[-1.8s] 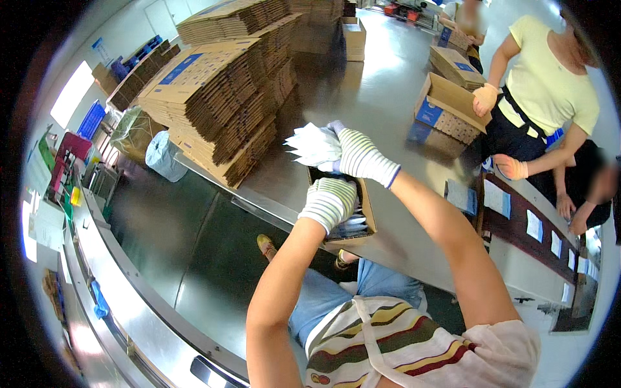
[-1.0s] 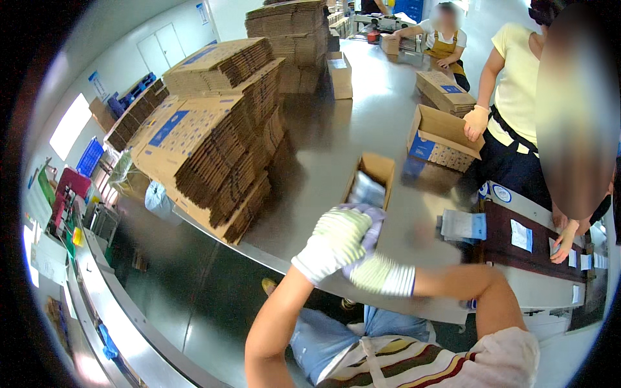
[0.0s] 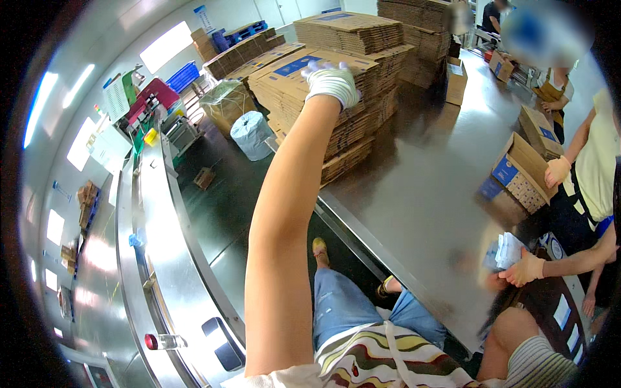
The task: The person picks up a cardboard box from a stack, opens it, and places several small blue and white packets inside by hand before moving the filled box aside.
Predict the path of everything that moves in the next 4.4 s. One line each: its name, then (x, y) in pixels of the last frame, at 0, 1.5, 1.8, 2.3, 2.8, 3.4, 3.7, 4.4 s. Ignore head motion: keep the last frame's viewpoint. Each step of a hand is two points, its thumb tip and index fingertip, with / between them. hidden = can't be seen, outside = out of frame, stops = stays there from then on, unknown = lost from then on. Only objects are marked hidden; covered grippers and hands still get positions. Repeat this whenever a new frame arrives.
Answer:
brown cardboard box with blue label: (306, 71) (427, 240) (435, 232) (429, 210) (430, 203) (423, 200) (452, 196) (432, 227)
left hand: (352, 89)/(341, 64) (378, 216)/(350, 187) (394, 210)/(367, 184) (387, 196)/(369, 159) (427, 240)/(402, 233) (429, 236)/(425, 205) (432, 217)/(422, 195) (361, 246)/(373, 221)
right hand: (526, 311)/(542, 286) (500, 232)/(493, 224) (493, 214)/(496, 200) (462, 211)/(478, 201) (457, 211)/(471, 198) (447, 192)/(450, 186) (479, 222)/(501, 200) (417, 254)/(428, 236)

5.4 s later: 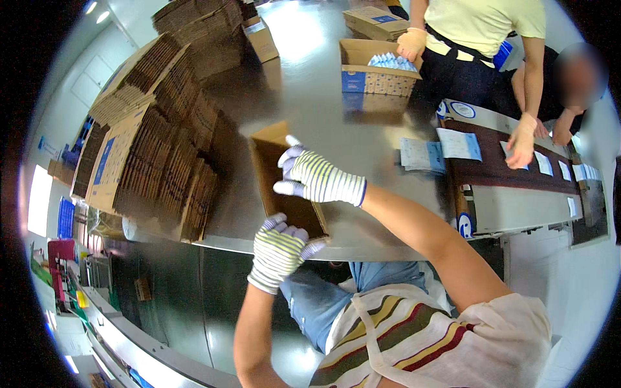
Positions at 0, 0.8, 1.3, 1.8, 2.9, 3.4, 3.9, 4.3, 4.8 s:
brown cardboard box with blue label: (287, 186) (279, 180) (275, 183) (274, 183) (291, 190) (290, 192) (288, 192) stops
bunch of blue and white packets: hidden hidden hidden (424, 157) (424, 157) (424, 157) (423, 154) (407, 209) (362, 167)
left hand: (322, 246)/(296, 246) (318, 238)/(310, 237) (311, 239)/(305, 239) (311, 239)/(305, 243) (308, 241)/(306, 244) (308, 241)/(304, 247) (310, 240)/(305, 247) (308, 242)/(305, 248) (318, 242)/(310, 243)
right hand: (283, 192)/(294, 186) (294, 228)/(296, 219) (288, 230)/(290, 222) (289, 231)/(291, 223) (455, 137)/(456, 132) (479, 137)/(473, 134) (428, 152)/(420, 138) (411, 210)/(405, 193) (354, 205)/(345, 171)

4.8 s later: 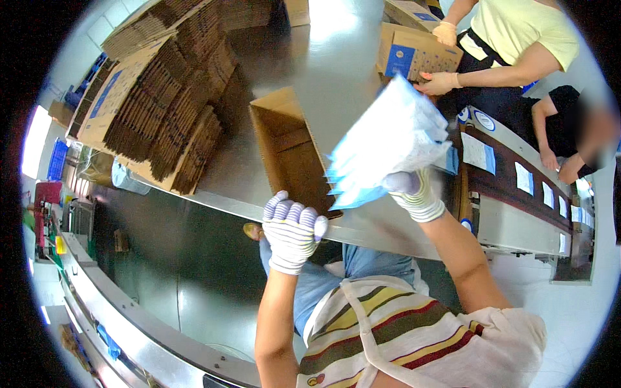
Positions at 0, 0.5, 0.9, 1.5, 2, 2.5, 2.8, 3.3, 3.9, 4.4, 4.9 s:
brown cardboard box with blue label: (293, 155) (302, 154) (289, 166) (296, 160) (292, 167) (295, 168) (303, 159) (328, 176) (290, 171) (329, 163) (334, 159)
bunch of blue and white packets: (386, 144) (310, 177) (309, 207) (316, 209) (329, 213) (337, 209) (343, 210) (338, 205) (298, 223) (324, 220) (328, 217)
bunch of blue and white packets: (448, 160) (448, 160) (448, 160) (448, 160) (439, 148) (405, 202) (389, 116) (337, 160) (296, 197) (333, 200) (334, 197)
left hand: (320, 215)/(311, 215) (295, 200)/(291, 189) (304, 169)/(298, 171) (331, 178)/(318, 179) (336, 189)/(318, 190) (333, 191)/(317, 195) (340, 187)/(327, 186) (337, 141)/(330, 129) (306, 170)/(303, 168) (325, 189)/(316, 168) (325, 188)/(316, 168)
right hand: (364, 183)/(360, 147) (330, 208)/(320, 173) (338, 236)/(326, 170) (341, 237)/(338, 206) (445, 132)/(442, 119) (413, 214)/(404, 177) (383, 139)/(375, 110) (324, 166)/(315, 125) (330, 232)/(323, 223) (440, 157)/(443, 146) (471, 136)/(464, 124)

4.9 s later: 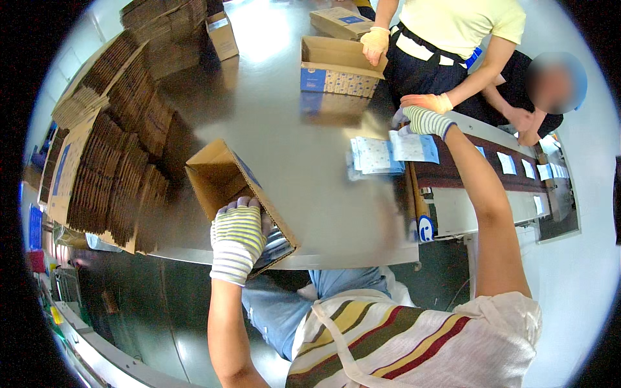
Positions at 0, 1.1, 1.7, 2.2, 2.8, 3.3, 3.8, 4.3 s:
brown cardboard box with blue label: (240, 204) (234, 230) (225, 196) (238, 30) outside stops
brown cardboard box with blue label: (70, 170) (70, 170) (70, 170) (70, 170) (67, 167) (78, 155) (249, 199) (250, 205)
bunch of blue and white packets: (267, 230) (282, 223) hidden hidden hidden hidden hidden hidden
bunch of blue and white packets: (376, 155) (208, 158) (244, 178) hidden hidden hidden hidden hidden
left hand: (265, 220)/(254, 203) (277, 213)/(262, 200) (281, 211)/(271, 202) (195, 224)/(191, 205) (89, 178)/(72, 176) (77, 264)/(57, 238) (170, 248)/(161, 231) (211, 243)/(183, 215)
right hand: (410, 130)/(402, 119) (221, 177)/(213, 145) (291, 272)/(268, 264) (245, 117)/(237, 85) (282, 181)/(282, 160) (289, 175)/(287, 160) (355, 108)/(327, 109) (306, 145)/(305, 128)

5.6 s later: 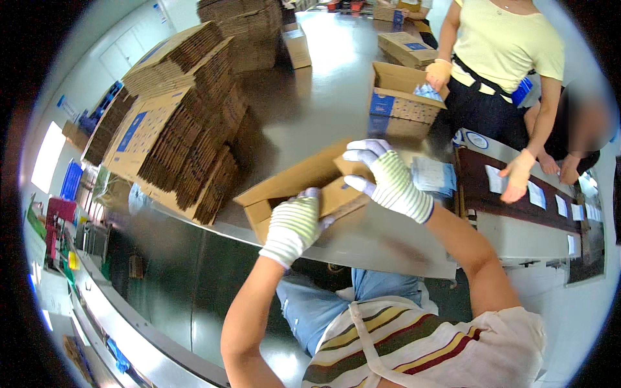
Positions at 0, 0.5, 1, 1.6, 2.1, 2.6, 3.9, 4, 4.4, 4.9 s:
brown cardboard box with blue label: (309, 189) (346, 197) (329, 208) (328, 180) (326, 173) (329, 172) (325, 178) (324, 177) (324, 176) (319, 179)
left hand: (328, 216)/(311, 192) (340, 239)/(330, 220) (270, 262)/(259, 243) (320, 255)/(304, 238) (330, 253)/(317, 233) (338, 228)/(319, 223) (341, 220)/(329, 224) (341, 219)/(330, 224) (341, 219)/(330, 224) (338, 228)/(326, 231)
right hand: (352, 177)/(352, 156) (327, 212)/(339, 179) (313, 240)/(309, 217) (323, 191)/(327, 186) (321, 187)/(319, 184) (323, 174)/(321, 174) (327, 173)/(321, 176) (329, 173)/(321, 176) (329, 173)/(322, 177) (320, 181)/(314, 183)

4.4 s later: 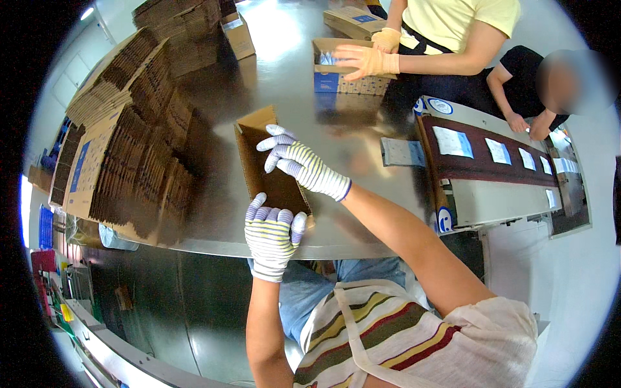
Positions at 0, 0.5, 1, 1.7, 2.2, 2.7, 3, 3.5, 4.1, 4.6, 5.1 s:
brown cardboard box with blue label: (273, 170) (267, 176) (269, 178) (268, 177) (262, 179) (261, 162) (259, 176) (269, 178) (271, 190) (262, 205) (268, 198)
bunch of blue and white packets: (402, 152) (402, 152) (402, 152) (402, 152) (386, 170) (319, 134) (269, 205) (287, 225) (282, 233) hidden hidden
left hand: (301, 213)/(290, 221) (299, 224)/(287, 229) (298, 225)/(287, 231) (300, 226)/(289, 231) (296, 227)/(285, 232) (311, 223)/(297, 226) (295, 239)/(284, 238) (272, 176)/(265, 178) (280, 216)/(267, 209) (291, 237)/(277, 237) (296, 232)/(281, 232)
right hand: (280, 166)/(272, 171) (269, 177)/(264, 180) (391, 143)/(392, 137) (452, 146)/(447, 133) (398, 182)/(391, 154) (322, 192)/(318, 148) (280, 227)/(264, 200) (293, 246)/(280, 199) (287, 251)/(295, 246) (322, 216)/(324, 184) (407, 136)/(401, 127)

